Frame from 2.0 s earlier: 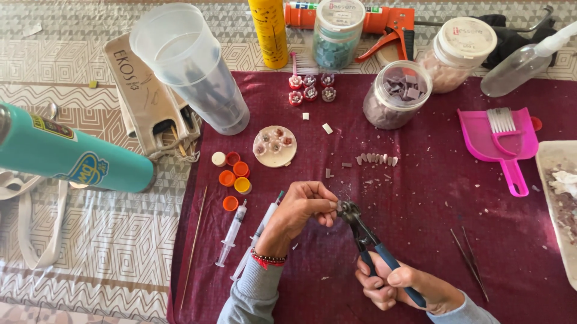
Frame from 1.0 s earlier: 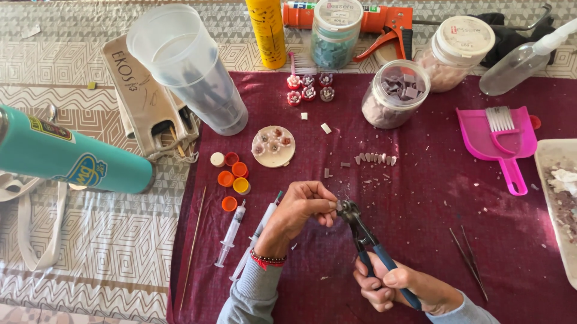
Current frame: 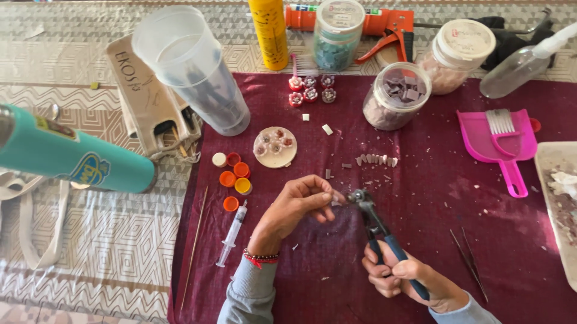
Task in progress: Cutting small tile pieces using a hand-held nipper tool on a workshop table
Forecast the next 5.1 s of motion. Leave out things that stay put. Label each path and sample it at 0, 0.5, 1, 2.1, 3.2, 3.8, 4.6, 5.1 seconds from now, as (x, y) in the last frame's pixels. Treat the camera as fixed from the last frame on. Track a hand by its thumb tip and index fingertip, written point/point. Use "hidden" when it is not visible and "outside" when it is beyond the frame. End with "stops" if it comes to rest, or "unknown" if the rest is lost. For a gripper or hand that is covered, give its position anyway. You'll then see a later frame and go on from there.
blue-handled tile nippers: (380, 230) (374, 233) (376, 233) (370, 238) stops
left hand: (332, 196)/(329, 196) (336, 198)/(333, 194) (334, 192)/(328, 191) (343, 206)/(336, 200) stops
right hand: (391, 271)/(378, 263) (384, 278)/(375, 264) (383, 275)/(373, 262) (377, 276)/(376, 270) (380, 276)/(372, 266) (371, 271)/(377, 266) (377, 274)/(373, 266) (378, 273)/(369, 266)

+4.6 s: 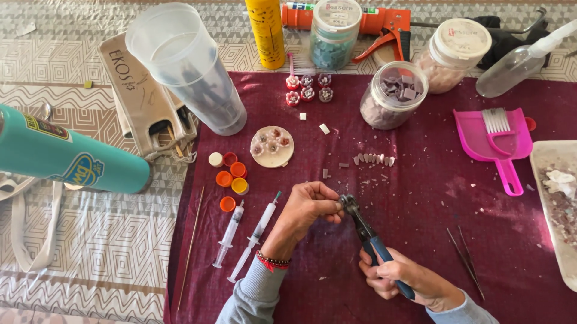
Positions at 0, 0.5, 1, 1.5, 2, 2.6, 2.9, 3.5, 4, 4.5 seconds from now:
blue-handled tile nippers: (369, 237) (368, 237) (366, 235) (379, 227) (373, 235) (371, 235) (371, 235) (369, 237) (367, 236) (381, 229)
left hand: (341, 206)/(335, 200) (342, 207)/(337, 201) (341, 206)/(335, 199) (346, 204)/(341, 199) (346, 206)/(339, 201) (346, 206)/(341, 202) (346, 205)/(342, 200) (346, 205)/(341, 200) (344, 205)/(340, 200) (349, 201)/(351, 191)
right hand: (375, 273)/(372, 265) (377, 273)/(367, 265) (369, 272)/(369, 264) (387, 263)/(375, 256) (383, 276)/(373, 263) (379, 276)/(375, 265) (378, 276)/(373, 266) (373, 275)/(365, 268) (367, 272)/(369, 266) (385, 262)/(373, 257)

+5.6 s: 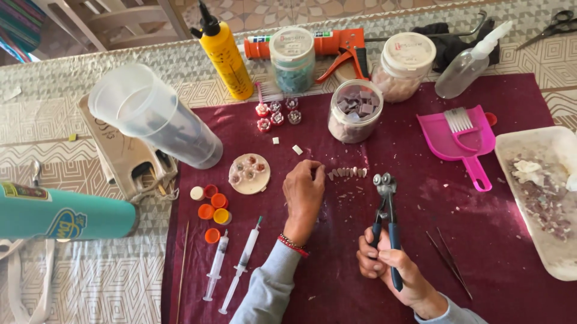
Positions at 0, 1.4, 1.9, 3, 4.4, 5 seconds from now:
blue-handled tile nippers: (387, 221) (381, 232) (382, 231) (367, 237) (348, 255) (346, 255)
small purple tile piece: hidden (298, 221) (301, 222) (317, 214) (314, 226) (314, 227)
left hand: (320, 168)/(318, 168) (284, 220)/(296, 212) (301, 222)/(293, 228) (313, 216)/(320, 208) (312, 229)/(308, 227) (312, 228)/(308, 227)
right hand: (378, 254)/(371, 244) (375, 274)/(367, 258) (372, 273)/(365, 255) (373, 278)/(360, 264) (362, 291)/(356, 282) (363, 294)/(351, 285)

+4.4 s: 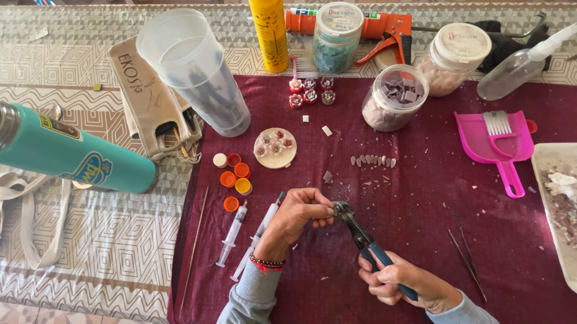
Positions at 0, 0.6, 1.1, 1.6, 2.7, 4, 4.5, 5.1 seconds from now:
blue-handled tile nippers: (366, 242) (366, 241) (366, 241) (365, 242) (366, 241) (366, 246) (374, 235) (376, 234)
left hand: (332, 212)/(329, 209) (333, 210)/(330, 209) (332, 210)/(328, 209) (332, 211)/(326, 210) (332, 210)/(328, 208) (328, 218)/(324, 215) (331, 209)/(334, 199) (334, 204)/(338, 197)
right hand: (378, 279)/(371, 270) (382, 281)/(368, 272) (381, 281)/(367, 273) (375, 278)/(371, 270) (381, 281)/(370, 272) (382, 283)/(376, 275) (390, 271)/(374, 265) (385, 271)/(372, 262)

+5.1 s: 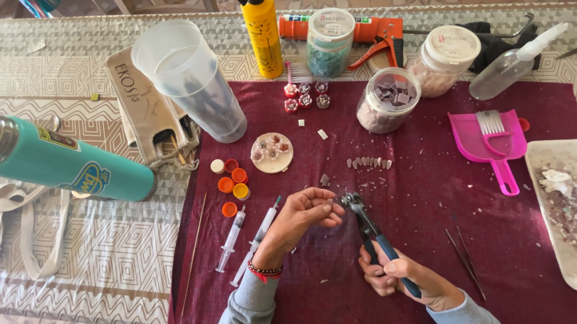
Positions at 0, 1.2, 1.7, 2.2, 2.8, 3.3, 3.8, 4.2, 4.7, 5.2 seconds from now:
left hand: (331, 206)/(335, 198) (336, 209)/(329, 205) (335, 209)/(328, 205) (336, 211)/(330, 207) (335, 208)/(329, 204) (335, 210)/(330, 208) (334, 211)/(331, 208) (334, 210)/(330, 209) (334, 211)/(330, 210) (333, 205)/(329, 204)
right hand: (383, 271)/(369, 262) (367, 276)/(370, 270) (370, 274)/(373, 270) (375, 278)/(365, 269) (385, 273)/(367, 269) (382, 277)/(366, 270) (378, 276)/(368, 271) (375, 278)/(369, 271) (378, 280)/(367, 271) (382, 274)/(368, 268)

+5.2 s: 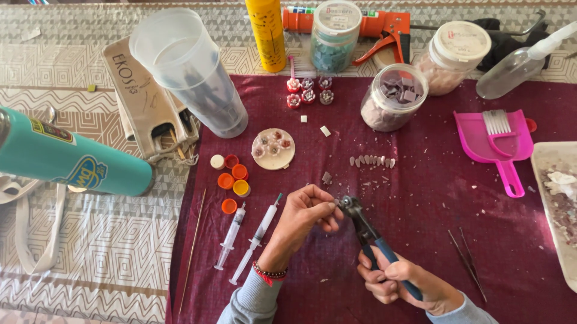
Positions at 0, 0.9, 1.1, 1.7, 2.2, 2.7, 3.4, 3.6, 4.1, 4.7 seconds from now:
left hand: (335, 204)/(330, 203) (332, 198)/(334, 195) (334, 203)/(336, 196) (333, 210)/(330, 206) (331, 211)/(329, 206) (331, 212)/(329, 208) (335, 211)/(331, 207) (329, 206)/(327, 203) (325, 195)/(322, 195) (338, 209)/(333, 204)
right hand: (384, 275)/(369, 268) (388, 275)/(370, 267) (386, 278)/(371, 269) (377, 285)/(367, 274) (378, 283)/(366, 274) (378, 286)/(365, 275) (380, 277)/(367, 271) (383, 274)/(364, 270) (381, 275)/(367, 267) (378, 281)/(367, 274)

